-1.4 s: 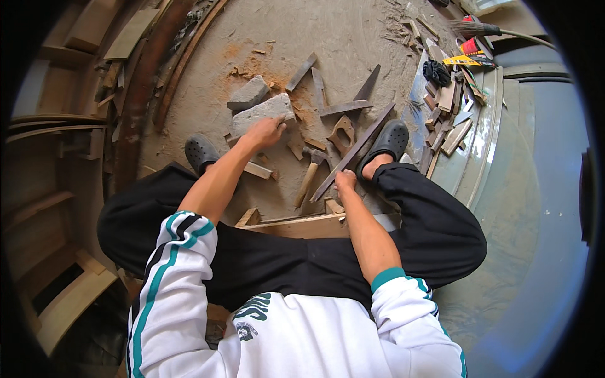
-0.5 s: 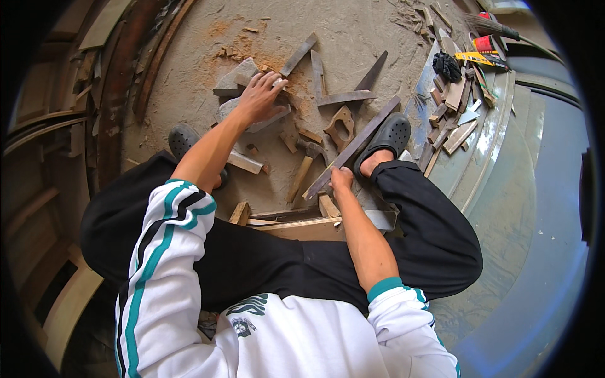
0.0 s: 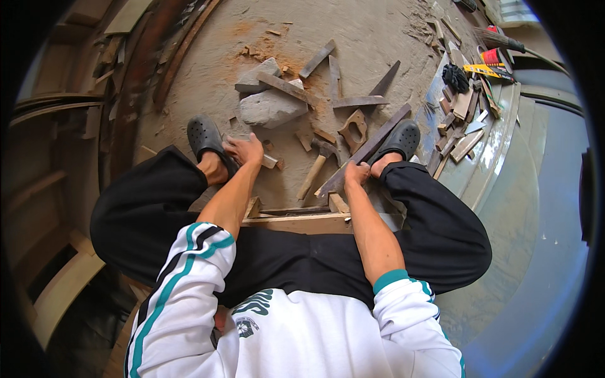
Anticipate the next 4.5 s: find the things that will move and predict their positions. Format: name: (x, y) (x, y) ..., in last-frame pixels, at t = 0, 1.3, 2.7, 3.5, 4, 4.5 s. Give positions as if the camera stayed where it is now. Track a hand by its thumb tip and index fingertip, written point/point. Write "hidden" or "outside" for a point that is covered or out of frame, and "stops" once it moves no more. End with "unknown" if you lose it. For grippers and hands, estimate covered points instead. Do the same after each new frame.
flat grey slab: (257, 156) (249, 131) (273, 100) (271, 99) (272, 100) (270, 95)
left hand: (252, 134)/(225, 137) (252, 125)/(246, 129) (284, 102)/(254, 90) (283, 102)/(249, 86) (286, 109)/(248, 103) (271, 110)/(267, 88)
right hand: (354, 160)/(356, 164) (306, 109)/(315, 100) (307, 115)/(320, 96) (306, 112)/(315, 92) (303, 110)/(312, 98) (306, 109)/(315, 97)

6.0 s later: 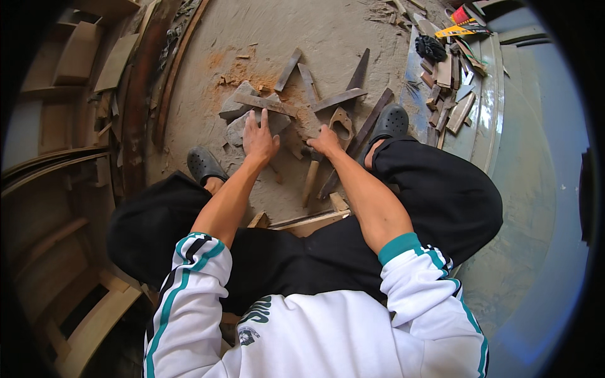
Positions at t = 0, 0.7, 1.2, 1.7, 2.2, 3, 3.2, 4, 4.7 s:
hand saw with wooden handle: (352, 94) (352, 97) (353, 91) (361, 90) (382, 87) (373, 88) (376, 81) (386, 84) (342, 94)
short brown wood strip: (266, 104) (266, 104) (280, 105) (282, 103) (282, 103) (284, 112) (284, 112) (283, 108) (282, 105)
short grey wood strip: (288, 70) (288, 70) (288, 70) (288, 70) (288, 70) (291, 68) (310, 58) (347, 74) (347, 74)
left hand: (276, 135)/(263, 109) (281, 139)/(279, 116) (276, 110)/(276, 104) (275, 109)/(278, 104) (277, 105)/(280, 105) (285, 91)/(277, 87) (303, 84)/(296, 81) (317, 92)/(315, 85) (280, 110)/(280, 106)
right hand: (307, 141)/(320, 127) (332, 146)/(336, 134) (330, 143)/(337, 132) (346, 137)/(348, 134) (376, 119)/(382, 115) (379, 135)/(383, 135) (378, 128)/(381, 130) (377, 127)/(379, 132) (345, 134)/(348, 136)

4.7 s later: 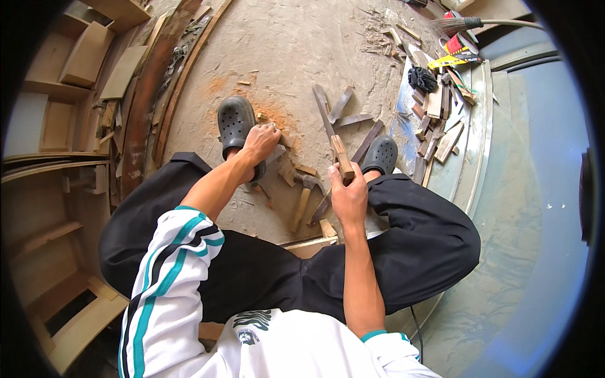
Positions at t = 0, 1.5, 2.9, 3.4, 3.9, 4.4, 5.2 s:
hand saw with wooden handle: (331, 130) (298, 162) (300, 167) (300, 158) (322, 158) (356, 158) (348, 180)
left hand: (273, 139)/(274, 135) (275, 139)/(271, 138) (280, 141)/(274, 141) (284, 137)/(278, 138) (287, 143)/(278, 134) (303, 182)/(300, 169) (291, 179)/(282, 175)
right hand: (333, 167)/(336, 168) (313, 188)/(326, 208) (314, 189)/(324, 209) (321, 189)/(330, 212) (332, 186)/(340, 208) (361, 188)/(363, 208) (345, 189)/(350, 210)

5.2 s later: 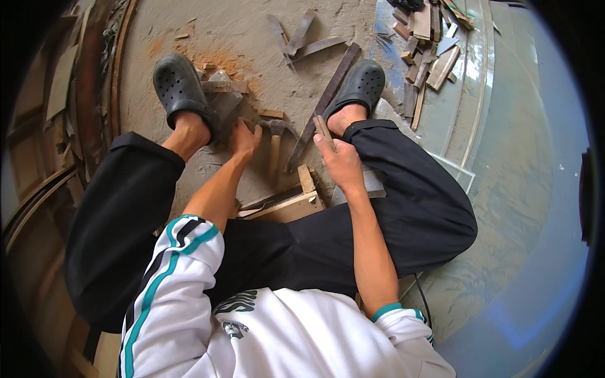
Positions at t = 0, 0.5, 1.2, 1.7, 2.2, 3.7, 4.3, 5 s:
hand saw with wooden handle: (320, 123) (341, 93) (327, 68) (278, 71) (276, 71) (266, 20) (266, 2) (317, 63)
pale wood block: (442, 67) (442, 67) (442, 67) (445, 69) (440, 52) (280, 1) outside (232, 94)
left hand: (258, 127)/(247, 124) (269, 114)/(261, 112) (341, 77)/(332, 89) (299, 82)/(292, 96) (306, 78)/(295, 94) (281, 22)/(306, 31) (298, 22)/(302, 48) (232, 88)/(230, 98)
right hand: (316, 136)/(328, 158) (343, 108)/(345, 130) (383, 81)/(379, 86) (428, 79)/(440, 90) (442, 79)/(454, 80) (350, 101)/(356, 91) (309, 129)/(335, 128) (339, 125)/(347, 135)

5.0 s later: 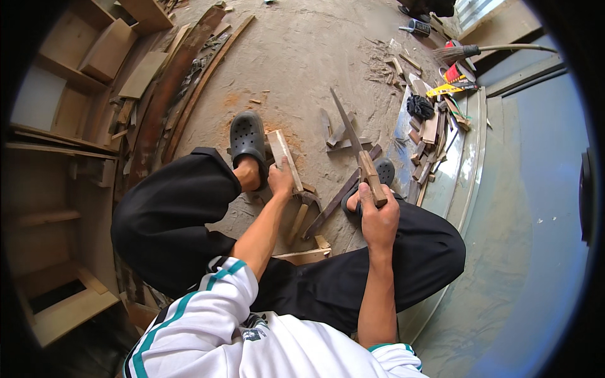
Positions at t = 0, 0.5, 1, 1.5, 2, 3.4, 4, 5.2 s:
hand saw with wooden handle: (357, 146) (348, 154) (314, 142) (303, 153) (304, 153) (315, 167) (312, 154) (323, 161)
left hand: (286, 156)/(279, 164) (280, 160)/(276, 178) (283, 159)/(282, 179) (282, 159)/(284, 180) (281, 174)/(272, 165) (280, 152)/(270, 135) stops
right hand: (363, 184)/(366, 195) (352, 186)/(356, 194) (300, 175)/(313, 174) (287, 192)/(301, 189) (287, 187)/(299, 188) (314, 194)/(323, 206) (282, 197)/(298, 194) (323, 193)/(325, 203)

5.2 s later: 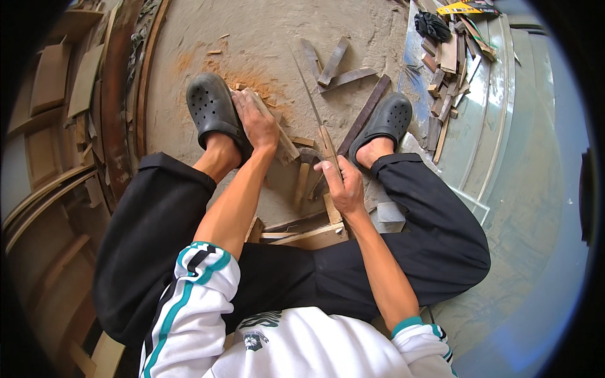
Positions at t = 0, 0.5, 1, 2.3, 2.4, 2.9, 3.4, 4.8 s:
hand saw with wooden handle: (317, 118) (288, 141) (295, 148) (302, 160) (288, 137) (284, 137) (306, 170) (307, 169)
right hand: (323, 163)/(327, 173) (321, 187)/(317, 197) (335, 195)/(327, 206) (337, 202)/(332, 220) (324, 181)/(321, 199) (317, 180)/(316, 195) (333, 210)/(331, 222) (330, 212)/(337, 233)

